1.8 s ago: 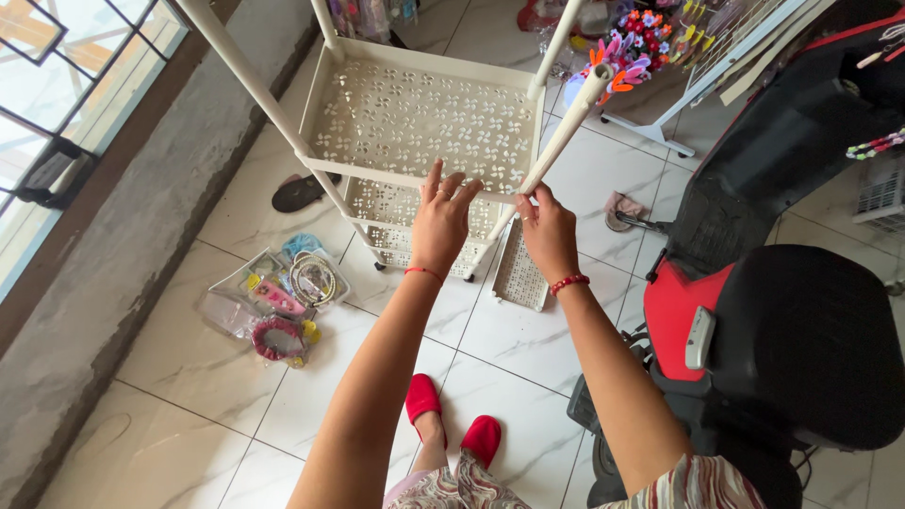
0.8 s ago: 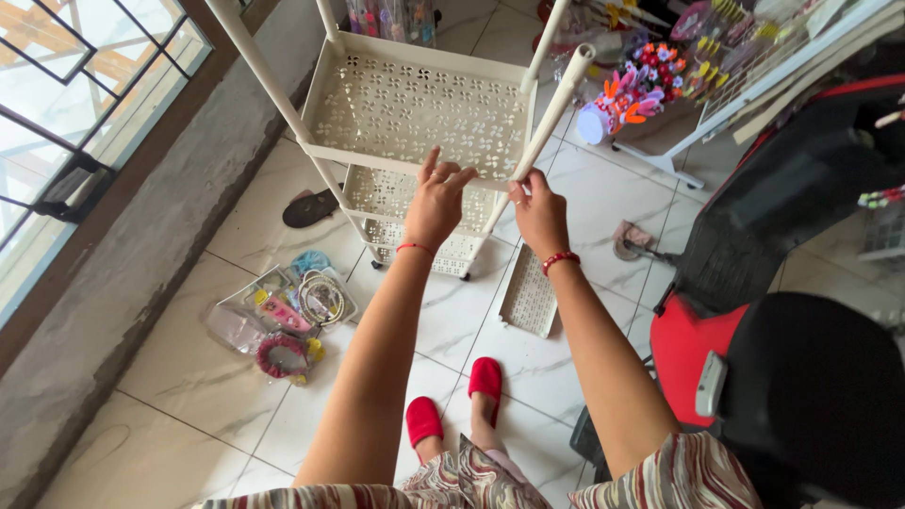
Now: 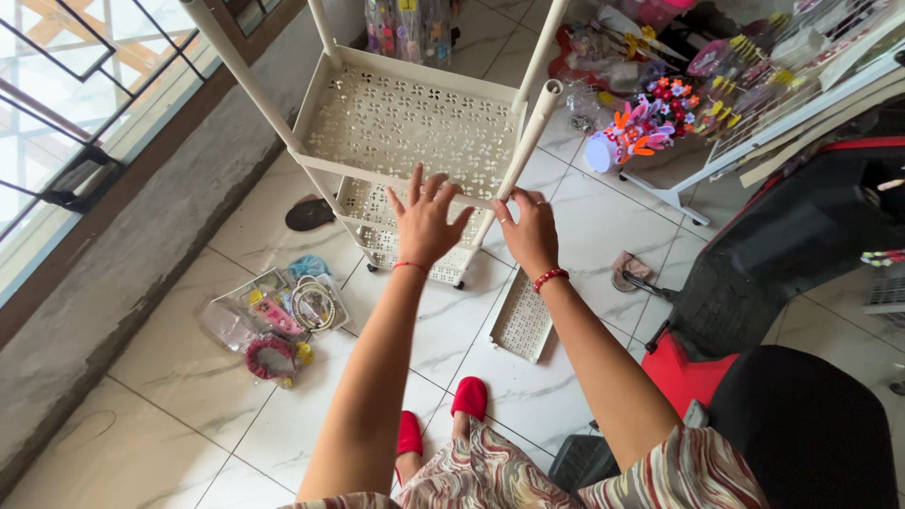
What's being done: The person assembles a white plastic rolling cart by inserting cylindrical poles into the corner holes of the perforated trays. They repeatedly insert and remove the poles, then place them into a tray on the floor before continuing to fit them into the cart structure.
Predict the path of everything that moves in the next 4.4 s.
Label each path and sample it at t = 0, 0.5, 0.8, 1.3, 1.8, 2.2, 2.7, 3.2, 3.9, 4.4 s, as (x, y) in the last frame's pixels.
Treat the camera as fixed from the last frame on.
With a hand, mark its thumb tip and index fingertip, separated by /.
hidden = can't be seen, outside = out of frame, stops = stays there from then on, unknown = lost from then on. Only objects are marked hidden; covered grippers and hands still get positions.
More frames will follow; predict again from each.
white plastic pole: (527, 144) (524, 142) (528, 148) (523, 155) (525, 160) (527, 159) (530, 157) (526, 159) (521, 161) (525, 172)
left hand: (469, 213)/(458, 194) (495, 202)/(497, 192) (493, 208)/(494, 207) (493, 209)/(490, 212) (500, 212)/(492, 210) (500, 214)/(493, 211) (503, 215)/(495, 210) (504, 217)/(495, 216) (488, 202)/(489, 201) (488, 195)/(491, 197)
right hand: (496, 203)/(505, 196) (490, 152)/(494, 170) (499, 147)/(491, 181) (491, 158)/(494, 192) (485, 169)/(499, 199) (481, 178)/(504, 198) (489, 183)/(501, 200) (484, 188)/(512, 202) (495, 152)/(487, 179) (503, 157)/(496, 187)

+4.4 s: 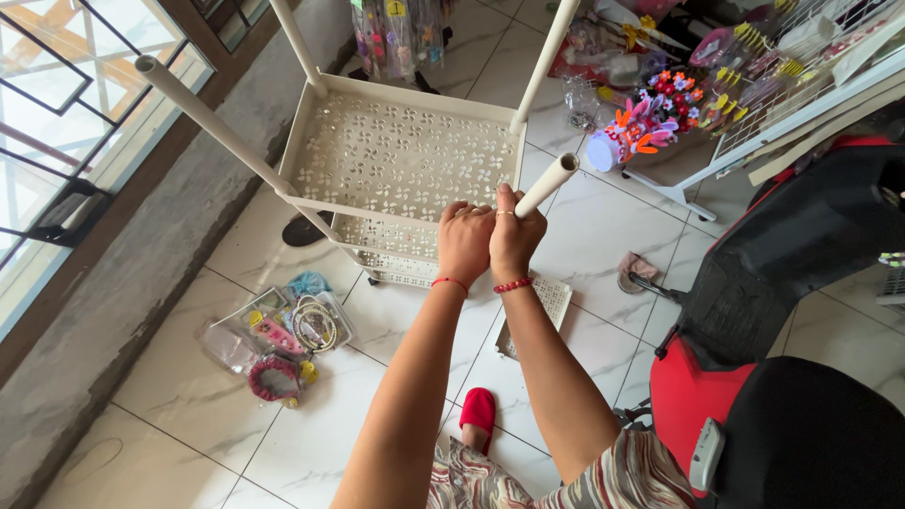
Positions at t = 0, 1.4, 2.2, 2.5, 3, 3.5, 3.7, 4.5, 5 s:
white plastic rolling cart: (404, 177) (400, 179) (411, 187) (416, 194) (414, 193) (414, 197) (416, 198) (414, 198) (410, 184)
white plastic pole: (530, 201) (574, 159) (506, 153) (455, 168) (385, 181) (360, 208) (362, 220) (388, 229) (388, 229)
left hand: (493, 224)/(496, 225) (511, 231)/(497, 230) (415, 237)/(403, 199) (412, 243)/(405, 203) (408, 255)/(404, 208) (407, 260)/(406, 211) (409, 260)/(408, 212) (418, 245)/(404, 220) (503, 201)/(490, 169)
right hand: (507, 186)/(500, 217) (513, 172)/(529, 204) (478, 165)/(491, 197) (450, 180)/(471, 207) (422, 202)/(439, 196) (425, 213)/(431, 208) (426, 213)/(433, 210) (484, 208)/(490, 194) (518, 163)/(535, 141)

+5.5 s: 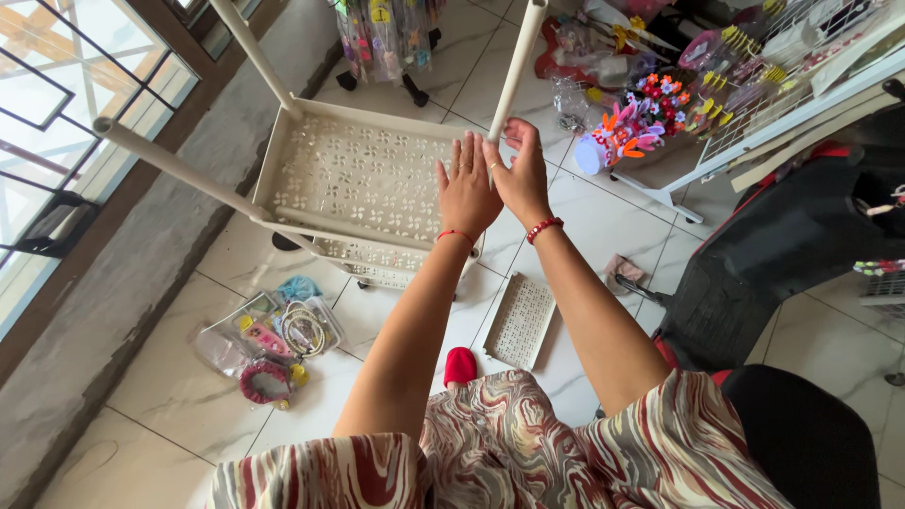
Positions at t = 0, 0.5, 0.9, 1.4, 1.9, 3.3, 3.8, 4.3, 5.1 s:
white plastic pole: (516, 71) (518, 84) (524, 90) (524, 94) (526, 93) (516, 97) stops
right hand: (485, 147)/(508, 123) (478, 120)/(488, 129) (497, 107)/(488, 137) (496, 111)/(492, 143) (498, 100)/(494, 143) (501, 99)/(497, 140) (483, 116)/(503, 147) (485, 119)/(484, 136) (488, 111)/(485, 140)

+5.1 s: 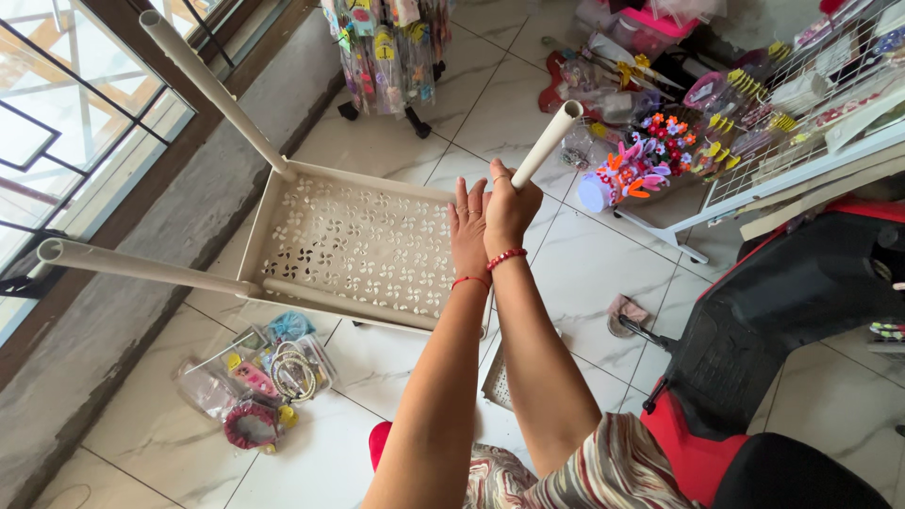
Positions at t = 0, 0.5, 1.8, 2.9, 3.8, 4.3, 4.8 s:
right hand: (500, 161)/(496, 191) (497, 168)/(498, 193) (505, 156)/(510, 162) (511, 146)/(503, 188) (490, 159)/(519, 187) (491, 165)/(495, 170) (498, 157)/(505, 168)

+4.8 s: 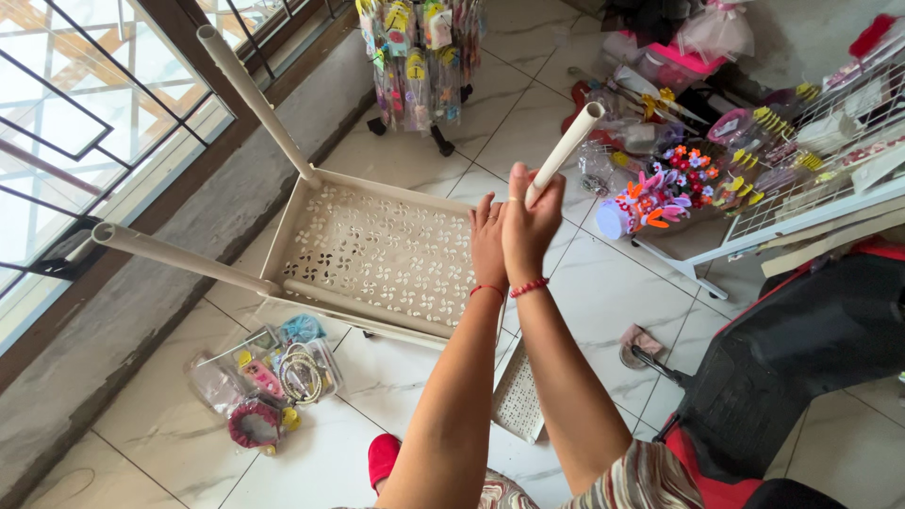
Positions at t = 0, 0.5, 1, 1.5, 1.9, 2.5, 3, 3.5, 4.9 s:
white plastic rolling cart: (387, 259) (382, 261) (384, 260) (385, 263) (384, 261) (381, 262) (379, 263) (382, 264) (411, 255)
white plastic pole: (552, 165) (553, 171) (561, 173) (552, 149) (552, 147) (537, 164) (564, 165) (572, 115) (498, 148)
left hand: (520, 220)/(513, 204) (519, 224)/(512, 206) (518, 231)/(515, 218) (519, 228)/(514, 215) (517, 224)/(509, 214) (517, 223)/(504, 199) (518, 224)/(510, 211) (520, 221)/(515, 212) (496, 245)/(491, 236)
right hand: (520, 168)/(526, 180) (536, 154)/(521, 190) (525, 165)/(532, 202) (513, 156)/(526, 191) (516, 150)/(514, 173) (518, 150)/(509, 190) (527, 155)/(534, 192) (523, 135)/(554, 167) (472, 168)/(486, 195)

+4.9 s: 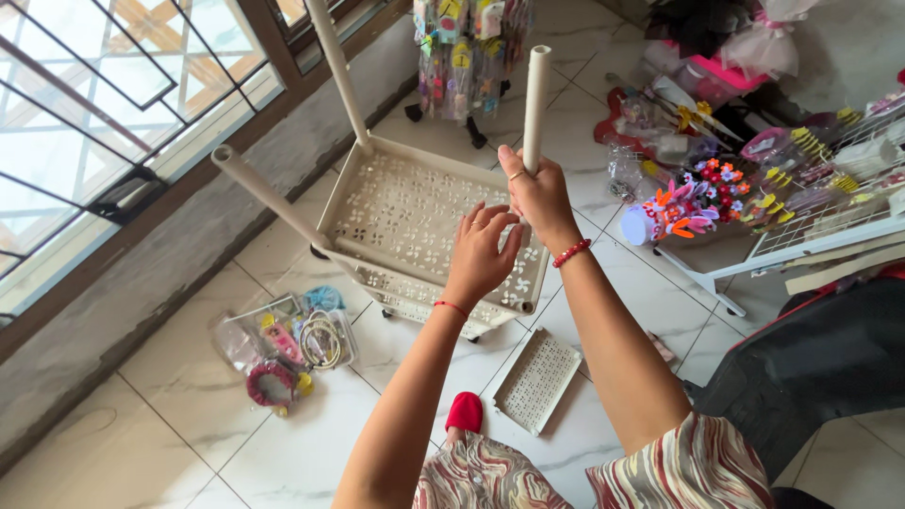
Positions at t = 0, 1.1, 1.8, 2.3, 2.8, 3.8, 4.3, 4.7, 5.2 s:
white plastic rolling cart: (436, 233) (432, 239) (427, 238) (433, 241) (441, 246) (475, 244) (463, 244) (465, 241) (460, 233)
white plastic pole: (532, 134) (398, 240) (390, 261) (443, 288) stops
white plastic pole: (273, 199) (273, 199) (273, 199) (273, 199) (273, 199) (296, 221) (284, 222) (281, 223) (281, 214)
left hand: (519, 230)/(515, 222) (377, 285)/(386, 262) (372, 290)/(387, 265) (319, 274)/(317, 263) (349, 245)/(322, 225) (374, 237)/(374, 231) (372, 240)/(368, 241) (370, 242)/(372, 245) (372, 246)/(352, 227)
right hand: (505, 151)/(515, 179) (421, 250)/(429, 233) (421, 257)/(427, 242) (413, 259)/(415, 250) (328, 261)/(343, 210) (327, 200)/(339, 242) (314, 227)/(339, 249) (313, 238)/(347, 251) (314, 226)/(326, 226)

